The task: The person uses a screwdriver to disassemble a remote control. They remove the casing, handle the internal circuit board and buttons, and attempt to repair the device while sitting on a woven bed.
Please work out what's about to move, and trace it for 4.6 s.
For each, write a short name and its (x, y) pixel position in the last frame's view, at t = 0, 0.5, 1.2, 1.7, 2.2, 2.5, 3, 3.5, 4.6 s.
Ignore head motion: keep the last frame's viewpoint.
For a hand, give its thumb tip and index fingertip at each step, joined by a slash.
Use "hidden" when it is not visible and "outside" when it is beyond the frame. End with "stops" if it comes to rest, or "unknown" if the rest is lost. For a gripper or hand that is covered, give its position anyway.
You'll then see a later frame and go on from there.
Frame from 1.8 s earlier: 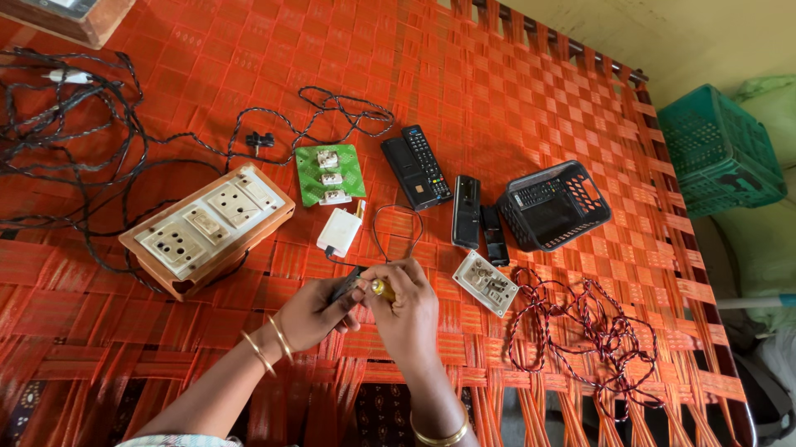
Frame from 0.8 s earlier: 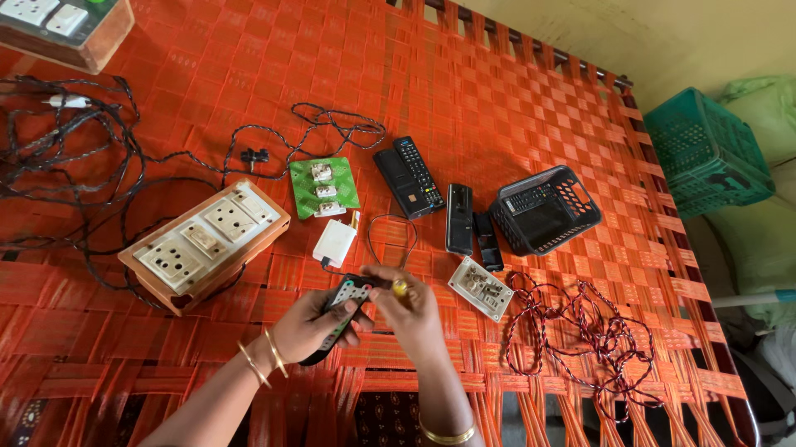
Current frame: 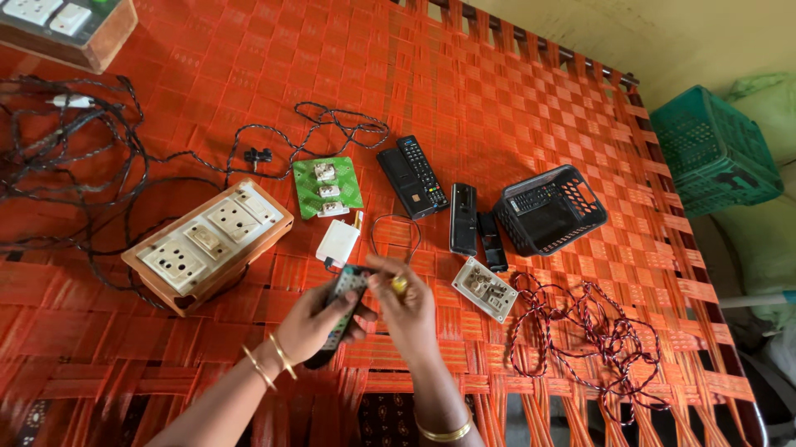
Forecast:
black remote control with green buttons: (336, 315) (320, 302) (326, 281) (321, 300) (328, 300) (327, 303) (332, 303) stops
yellow-handled screwdriver: (398, 286) (408, 307) (377, 326) (364, 377) (366, 366) (367, 357) (365, 358) stops
left hand: (351, 296)/(368, 294) (326, 273)/(348, 271) (331, 284)/(348, 267) (328, 296)/(348, 283) (331, 301)/(353, 286) (333, 296)/(356, 293) (338, 301)/(345, 312) (337, 300)/(352, 300) (343, 303)/(353, 295)
right hand: (377, 279)/(372, 263) (432, 291)/(404, 289) (371, 337)/(370, 306) (334, 349)/(343, 329) (334, 331)/(343, 314) (336, 336)/(339, 313) (331, 330)/(339, 308) (335, 332)/(340, 308) (334, 326)/(340, 308)

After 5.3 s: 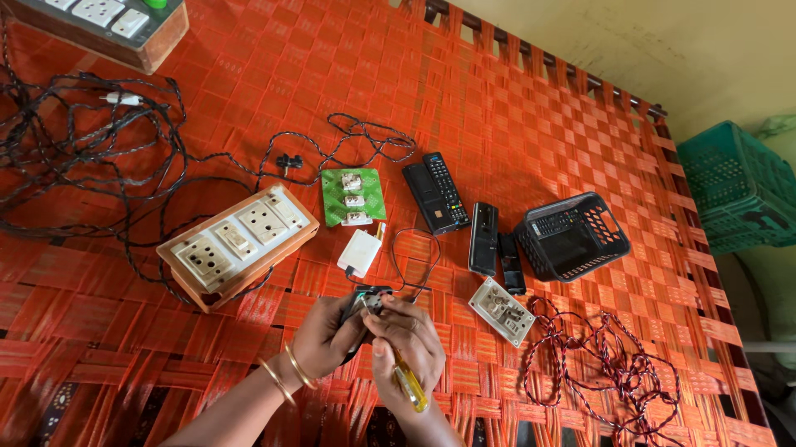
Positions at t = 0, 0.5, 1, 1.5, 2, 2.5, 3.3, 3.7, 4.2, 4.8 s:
black remote control with green buttons: (361, 315) (361, 319) (348, 318) (366, 299) (376, 304) (374, 307) (371, 338) (368, 332) (361, 326) (367, 325)
yellow-handled screwdriver: (402, 370) (385, 378) (457, 322) (418, 325) (439, 314) (437, 312) (432, 310) stops
left hand: (363, 314)/(373, 319) (365, 319)/(378, 311) (360, 290)/(380, 293) (359, 301)/(360, 256) (395, 322)/(377, 290) (391, 321)/(380, 297) (367, 298)/(364, 301) (366, 293)/(362, 299) (351, 285)/(356, 283) (355, 287)/(367, 296)
right hand: (371, 339)/(372, 319) (361, 332)/(366, 320) (442, 296)/(435, 282) (380, 313)/(402, 303) (407, 297)/(426, 293) (400, 303)/(424, 293) (395, 307)/(415, 295) (394, 306)/(414, 296) (382, 312)/(404, 294) (386, 309)/(409, 295)

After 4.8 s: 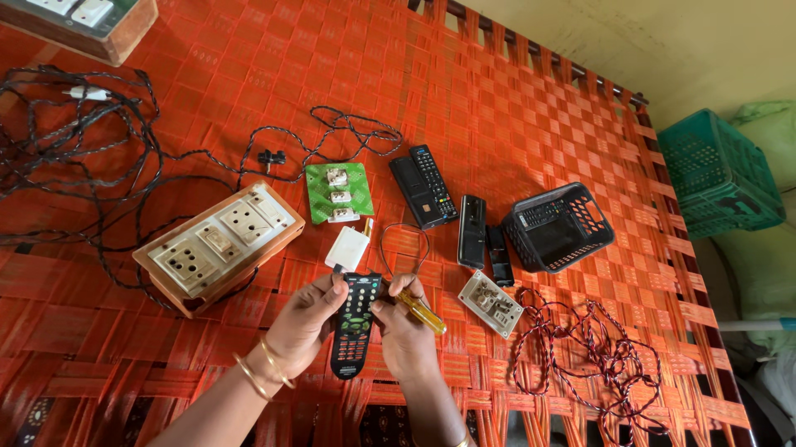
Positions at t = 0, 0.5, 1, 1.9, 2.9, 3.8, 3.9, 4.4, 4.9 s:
yellow-handled screwdriver: (414, 307) (411, 309) (411, 311) (411, 311) (411, 316) (410, 319) (406, 320) (402, 321) (415, 320)
left hand: (341, 285)/(354, 295) (348, 289)/(353, 291) (348, 292)/(349, 290) (336, 285)/(349, 292) (339, 287)/(341, 288) (340, 296)/(347, 287) (336, 295)/(344, 289) (336, 301)/(339, 291) (339, 293)/(348, 286)
right hand: (374, 307)/(397, 292) (371, 306)/(392, 295) (369, 307)/(392, 295) (372, 308)/(392, 298) (369, 309)/(393, 300) (367, 308)/(389, 301) (367, 311)/(387, 304) (363, 310)/(384, 304) (373, 304)/(396, 299)

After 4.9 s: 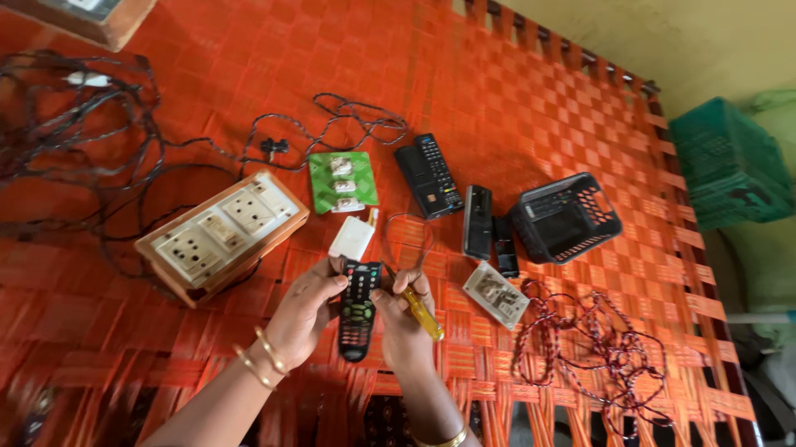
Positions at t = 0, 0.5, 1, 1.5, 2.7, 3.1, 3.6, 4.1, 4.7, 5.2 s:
black remote control with green buttons: (358, 310) (365, 297) (363, 300) (365, 301) (361, 289) (360, 288) stops
left hand: (342, 282)/(350, 275) (354, 283)/(353, 283) (350, 281)/(346, 278) (351, 282)/(352, 286) (345, 272)/(355, 289) (340, 273)/(351, 286) (348, 279)/(350, 281) (348, 277)/(349, 278) (347, 275)/(363, 289) (339, 278)/(357, 290)

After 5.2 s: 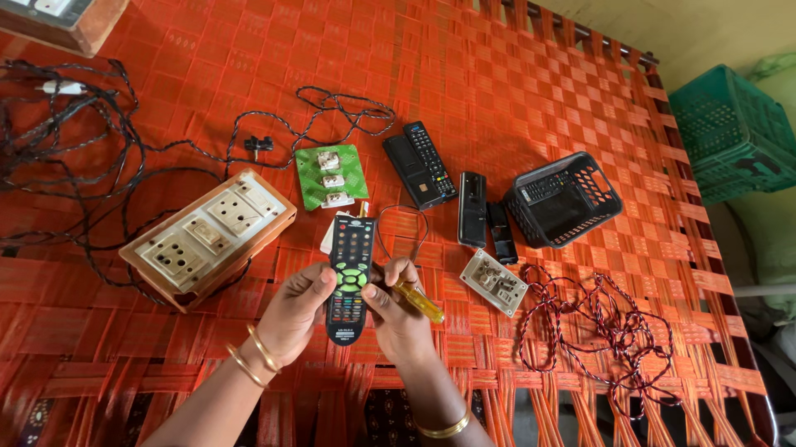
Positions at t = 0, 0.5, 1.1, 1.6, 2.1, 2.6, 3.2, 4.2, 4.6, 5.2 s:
black remote control with green buttons: (350, 278) (368, 266) (356, 253) (343, 245) (347, 242) (327, 254) (366, 296) (352, 301) (346, 305) (346, 309)
yellow-handled screwdriver: (414, 297) (424, 292) (410, 291) (405, 293) (406, 300) (358, 336) (412, 293) (402, 301) (398, 301) (398, 311)
left hand: (328, 275)/(347, 287) (349, 291)/(347, 286) (338, 277)/(335, 274) (327, 271)/(327, 262) (328, 264)/(334, 267) (328, 272)/(337, 260) (362, 311)/(370, 294) (349, 292)/(341, 275) (343, 287)/(343, 264) (339, 290)/(345, 270)
right hand: (368, 287)/(391, 277) (385, 277)/(405, 271) (369, 286)/(390, 277) (357, 295)/(381, 278) (354, 296)/(383, 285) (330, 313)/(347, 302) (374, 279)/(398, 271) (368, 286)/(389, 279) (362, 290)/(384, 283) (362, 294)/(385, 292)

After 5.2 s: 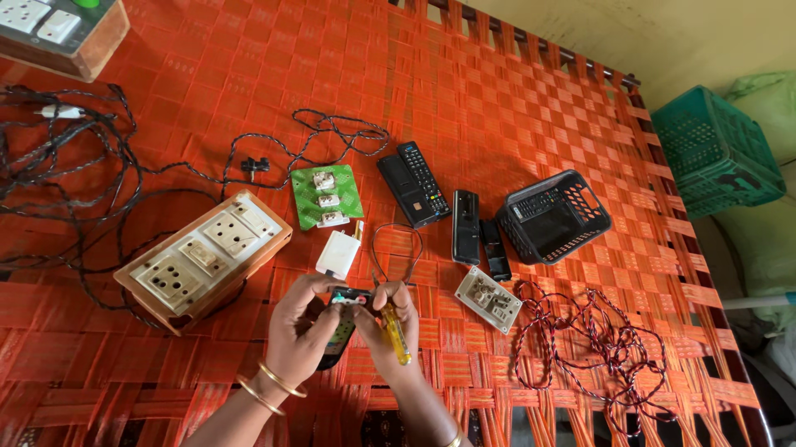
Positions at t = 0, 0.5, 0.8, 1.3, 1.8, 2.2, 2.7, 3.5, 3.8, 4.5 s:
black remote control with green buttons: (341, 325) (344, 326) (344, 329) (334, 328) (327, 319) (338, 321) (349, 307) (319, 299) (350, 305) (348, 316)
yellow-handled screwdriver: (392, 327) (402, 330) (397, 325) (384, 331) (375, 326) (383, 324) (395, 316) (332, 354) hidden hidden
left hand: (334, 307)/(339, 286) (337, 310)/(342, 294) (339, 315)/(339, 297) (328, 302)/(330, 281) (312, 284)/(309, 269) (328, 296)/(323, 269) (349, 305)/(344, 275) (316, 293)/(316, 278) (340, 312)/(344, 291) (344, 320)/(341, 300)
right hand: (356, 310)/(379, 307) (363, 314)/(387, 306) (362, 315)/(383, 305) (347, 323)/(369, 310) (339, 322)/(358, 307) (347, 313)/(369, 306) (360, 299)/(380, 298) (361, 322)/(351, 306) (375, 278)/(368, 268) (363, 289)/(364, 284)

